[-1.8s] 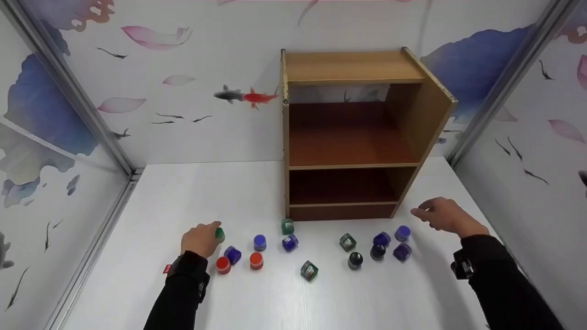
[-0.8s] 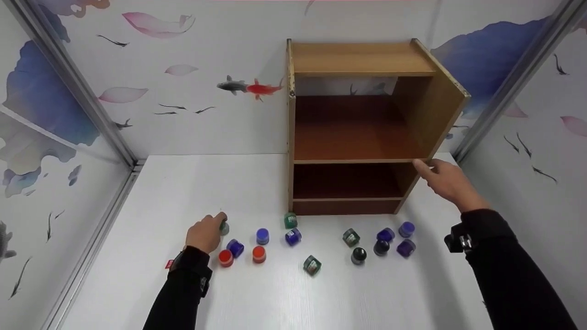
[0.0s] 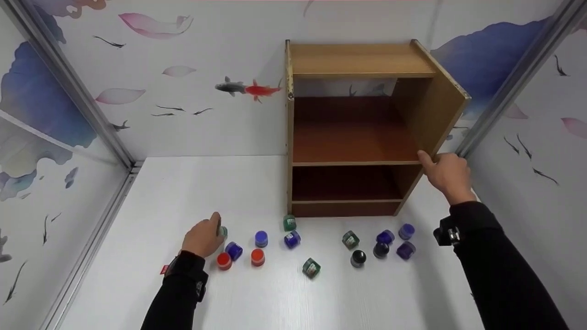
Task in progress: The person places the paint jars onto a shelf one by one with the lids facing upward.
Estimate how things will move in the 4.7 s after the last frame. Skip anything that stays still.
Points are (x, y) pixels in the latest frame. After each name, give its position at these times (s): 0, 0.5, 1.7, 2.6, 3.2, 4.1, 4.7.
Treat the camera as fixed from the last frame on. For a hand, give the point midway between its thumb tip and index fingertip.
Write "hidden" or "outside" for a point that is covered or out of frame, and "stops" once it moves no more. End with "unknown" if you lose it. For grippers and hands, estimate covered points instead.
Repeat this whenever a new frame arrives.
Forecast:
green paint jar: (222, 232) (221, 231) (220, 230) (233, 219) (260, 211) (311, 199) (327, 169)
left hand: (227, 230) (228, 228) (226, 230) (244, 219) (270, 211) (320, 199) (334, 171)

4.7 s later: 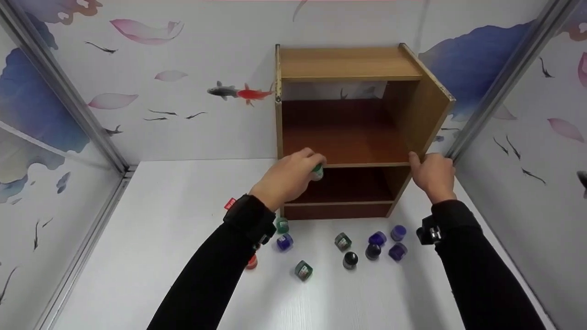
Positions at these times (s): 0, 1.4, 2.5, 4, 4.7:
green paint jar: (316, 171) hidden hidden (298, 144) (298, 144)
left hand: (323, 173) (309, 148) (311, 160) (254, 234) (225, 254)

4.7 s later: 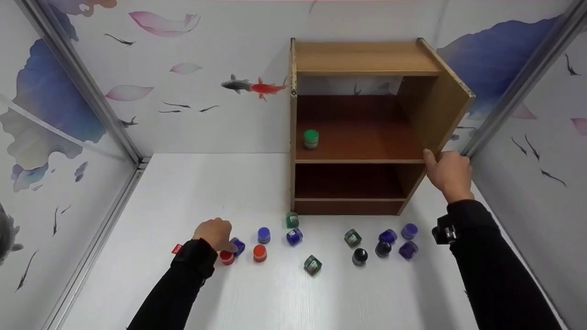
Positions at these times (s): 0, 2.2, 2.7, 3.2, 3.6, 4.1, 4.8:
red paint jar: (227, 257) hidden hidden (228, 237) (229, 235) (230, 232) (238, 223)

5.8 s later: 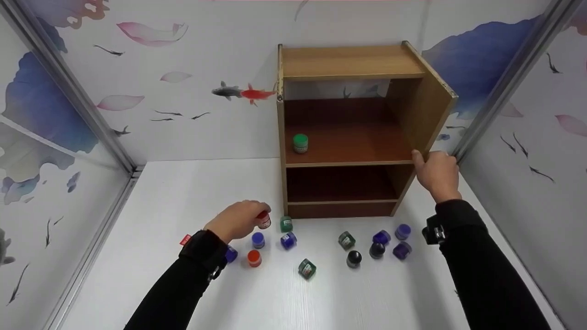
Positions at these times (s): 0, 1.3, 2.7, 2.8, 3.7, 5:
red paint jar: (263, 219) (324, 192) (320, 143) stops
left hand: (271, 219) (331, 193) (324, 143) (323, 143) (324, 145) (318, 175)

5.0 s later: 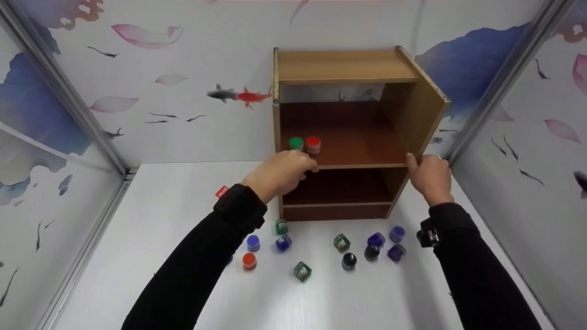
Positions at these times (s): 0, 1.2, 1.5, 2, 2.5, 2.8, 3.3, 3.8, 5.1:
dark blue paint jar: (229, 259) (229, 259) (229, 259) (229, 259) (229, 259) (229, 259) (227, 256) (231, 245) (231, 244)
left hand: (314, 178) (270, 221) (252, 233) (232, 242) (229, 253) (234, 254) (236, 253) (238, 246) (242, 243)

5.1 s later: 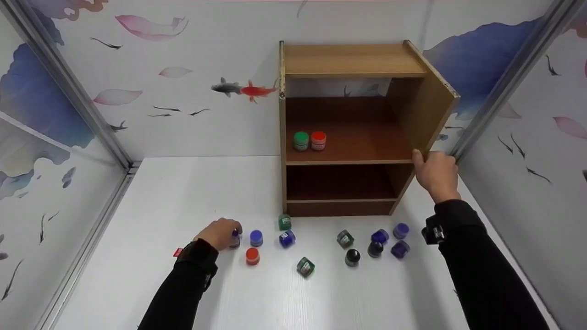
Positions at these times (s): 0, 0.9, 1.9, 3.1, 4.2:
dark blue paint jar: (235, 238) (234, 233) (256, 224) (310, 202) (338, 149)
left hand: (245, 238) (245, 231) (266, 225) (318, 203) (344, 150)

